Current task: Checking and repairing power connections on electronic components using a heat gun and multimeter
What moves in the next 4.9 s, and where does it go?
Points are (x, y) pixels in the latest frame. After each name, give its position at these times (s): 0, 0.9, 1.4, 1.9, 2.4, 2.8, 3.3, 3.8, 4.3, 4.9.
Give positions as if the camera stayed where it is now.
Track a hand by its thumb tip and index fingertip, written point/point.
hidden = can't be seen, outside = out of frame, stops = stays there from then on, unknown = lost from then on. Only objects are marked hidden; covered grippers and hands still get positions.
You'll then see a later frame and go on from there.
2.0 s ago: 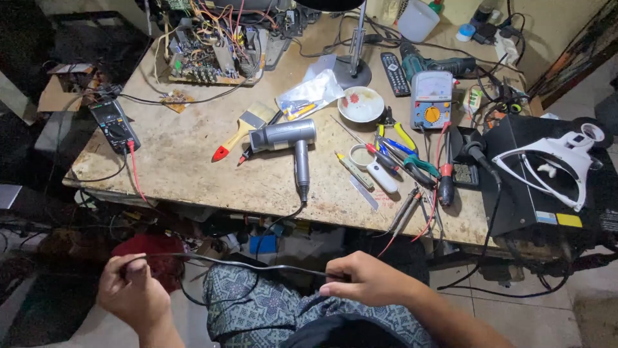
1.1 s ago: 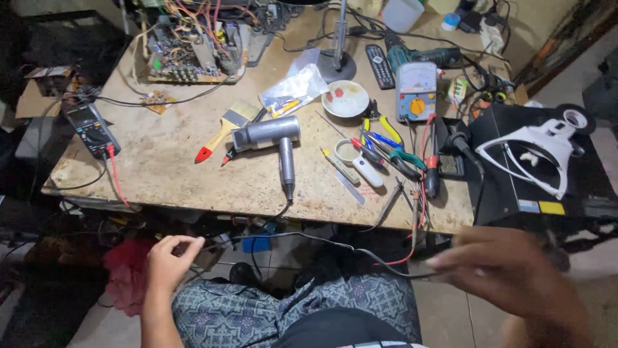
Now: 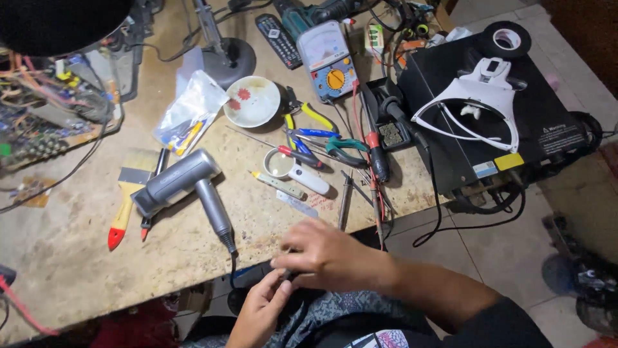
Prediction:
black power cord with plug: (288, 275) (333, 219) (268, 234) (300, 210) (310, 194) (322, 196) (320, 183) stops
test probe with red lead: (375, 195) (397, 204) (399, 203) (388, 190) (340, 204) (350, 206) (347, 210) (347, 210) hidden hidden
test probe with black lead: (345, 200) (345, 200) (292, 212) (266, 218) stops
left hand: (291, 283)/(301, 268) (348, 231)/(329, 232) (297, 236)/(286, 242) (316, 217)/(301, 224) (336, 205)/(320, 209) (351, 214)/(324, 211) (346, 202)/(322, 199) (345, 202)/(321, 200) (334, 200)/(319, 202) (333, 199)/(320, 201)
right hand: (290, 278)/(284, 262) (390, 208)/(394, 196) (392, 206)/(399, 198) (386, 189)/(391, 193) (340, 213)/(337, 196) (385, 207)/(375, 192) (369, 199)/(357, 188) (371, 192)/(374, 199) (362, 149)/(356, 142) (382, 196)/(380, 196)

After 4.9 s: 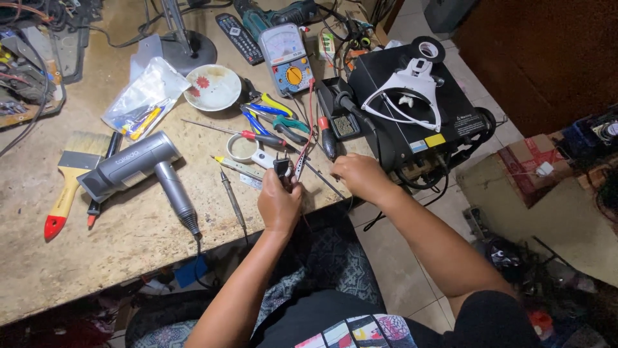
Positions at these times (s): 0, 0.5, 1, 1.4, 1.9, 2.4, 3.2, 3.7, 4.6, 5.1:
black power cord with plug: (282, 167) (280, 168) (279, 168) (280, 169) (265, 171) (262, 174) (180, 207) (157, 255) (138, 168) (152, 178)
test probe with red lead: hidden hidden hidden hidden (302, 186) (302, 186) (302, 159) (242, 204) (187, 145) (194, 160)
test probe with black lead: (233, 197) (233, 197) (233, 197) (233, 197) (233, 197) (233, 197) (233, 197) (233, 197) (174, 158) (173, 166)
left hand: (296, 180)/(285, 182) (299, 182)/(286, 185) (299, 181)/(285, 186) (301, 181)/(286, 185) (282, 175)/(278, 181) (273, 175)/(274, 180) (184, 208)/(192, 195) (163, 257)/(170, 243) (135, 158)/(135, 146) (146, 166)/(149, 160)
right hand: (340, 177)/(338, 177) (319, 172)/(322, 174) (320, 133)/(321, 135) (333, 184)/(336, 188) (353, 186)/(333, 174) (364, 186)/(365, 186) (311, 175)/(313, 153) (242, 206)/(237, 194) (170, 157)/(173, 138) (176, 173)/(171, 158)

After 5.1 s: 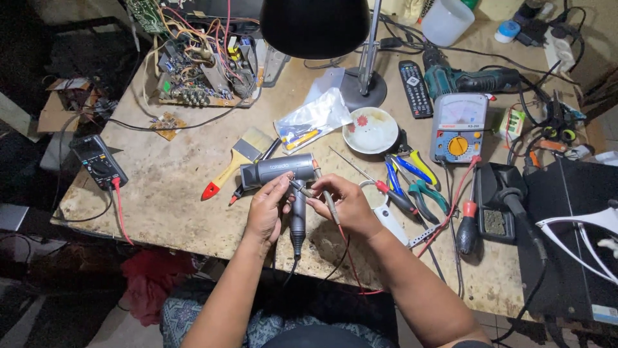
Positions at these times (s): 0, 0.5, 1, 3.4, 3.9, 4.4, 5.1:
black power cord with plug: (286, 189) (289, 192) (287, 190) hidden hidden hidden (337, 225)
left hand: (287, 179)/(290, 173) (289, 180)/(293, 175) (287, 179)/(292, 174) outside outside outside outside
right hand: (307, 199)/(310, 185) (322, 183)/(312, 167) (313, 191)/(310, 179) unknown

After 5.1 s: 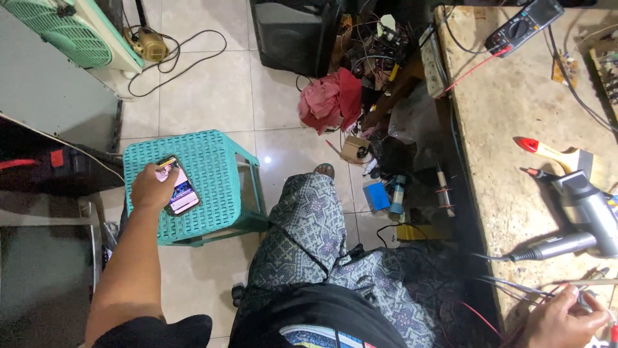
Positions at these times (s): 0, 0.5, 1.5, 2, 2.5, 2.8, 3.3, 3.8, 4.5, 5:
black power cord with plug: (582, 302) (582, 302) (585, 302) (580, 303) (584, 298) (570, 307) (563, 299) (557, 296) (602, 320) (500, 249)
left hand: (175, 169)/(163, 174) (164, 178)/(148, 169) (186, 202)/(154, 170) (172, 175)/(146, 165) (372, 205)/(360, 176) (380, 198)/(372, 174) (393, 196)/(381, 174) (394, 199)/(383, 176) (420, 214)/(424, 200) (547, 277)/(548, 279)
right hand: (576, 289)/(586, 298) (578, 290)/(584, 297) (578, 289)/(589, 299) (574, 290)/(587, 302) (576, 288)/(589, 294) (572, 299)/(584, 301) (577, 297)/(585, 300) (574, 296)/(581, 299) (614, 331)/outside (551, 305)/(564, 302)

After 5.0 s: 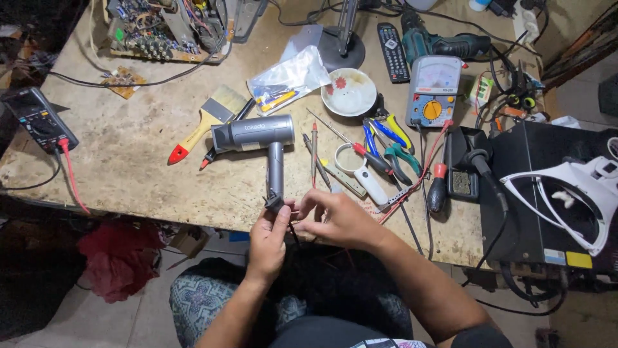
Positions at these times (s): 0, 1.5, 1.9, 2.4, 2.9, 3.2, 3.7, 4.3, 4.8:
black power cord with plug: (274, 204) (292, 164) (292, 164) (292, 164) (292, 164) (292, 164) (292, 164) (298, 161) (282, 153)
test probe with red lead: (314, 150) hidden hidden (307, 151) hidden hidden hidden (334, 144) (311, 162)
test probe with black lead: (317, 160) hidden (301, 147) (301, 157) hidden hidden hidden (329, 131) (316, 158)
left hand: (285, 207)/(292, 199) (449, 274)/(412, 255) outside/(444, 313) outside (346, 279)/(348, 282) (279, 164)/(289, 181) (290, 176)/(293, 161) (316, 175)/(300, 146) (284, 145)/(284, 133)
right hand: (301, 228)/(302, 214) (306, 152)/(302, 135) (304, 165)/(303, 138) (295, 170)/(308, 142) (296, 164)/(303, 131) (288, 179)/(298, 131) (314, 150)/(324, 120) (326, 146)/(335, 122) (315, 173)/(314, 151)

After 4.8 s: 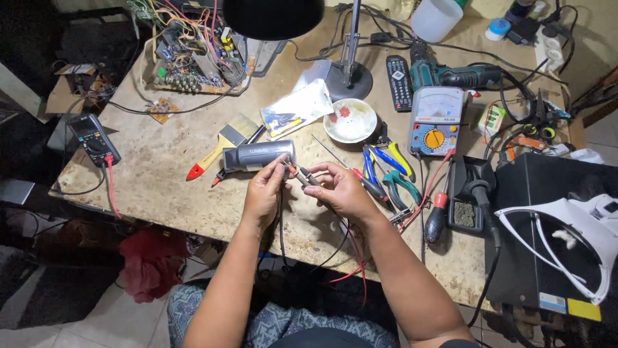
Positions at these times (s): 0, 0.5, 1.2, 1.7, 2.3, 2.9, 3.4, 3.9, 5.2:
grey hair dryer: (266, 156) (266, 156) (266, 156) (266, 156) (266, 156) (274, 159) (289, 123) (277, 139) (286, 137)
black power cord with plug: (284, 172) (282, 177) (283, 182) (284, 182) (245, 246) (241, 264) (240, 266) (244, 251) (252, 240)
test probe with red lead: (304, 181) (302, 186) (311, 199) (315, 205) (280, 264) (268, 286) (266, 284) (269, 271) (276, 260)
test probe with black lead: (311, 178) (308, 182) (313, 182) (313, 193) (279, 248) (271, 275) (268, 277) (272, 264) (272, 249)
left hand: (282, 165)/(284, 154) (278, 167)/(283, 161) (285, 171)/(290, 167) (287, 174)/(292, 170) (239, 237)/(245, 233) (238, 257)/(244, 250) (234, 257)/(244, 250) (240, 241)/(248, 238) (249, 229)/(255, 226)
right hand: (307, 192)/(309, 171) (305, 198)/(304, 177) (309, 187)/(308, 175) (311, 192)/(309, 180) (290, 189)/(297, 175) (290, 185)/(297, 178) (296, 152)/(292, 156) (288, 177)/(289, 171) (296, 172)/(293, 176)

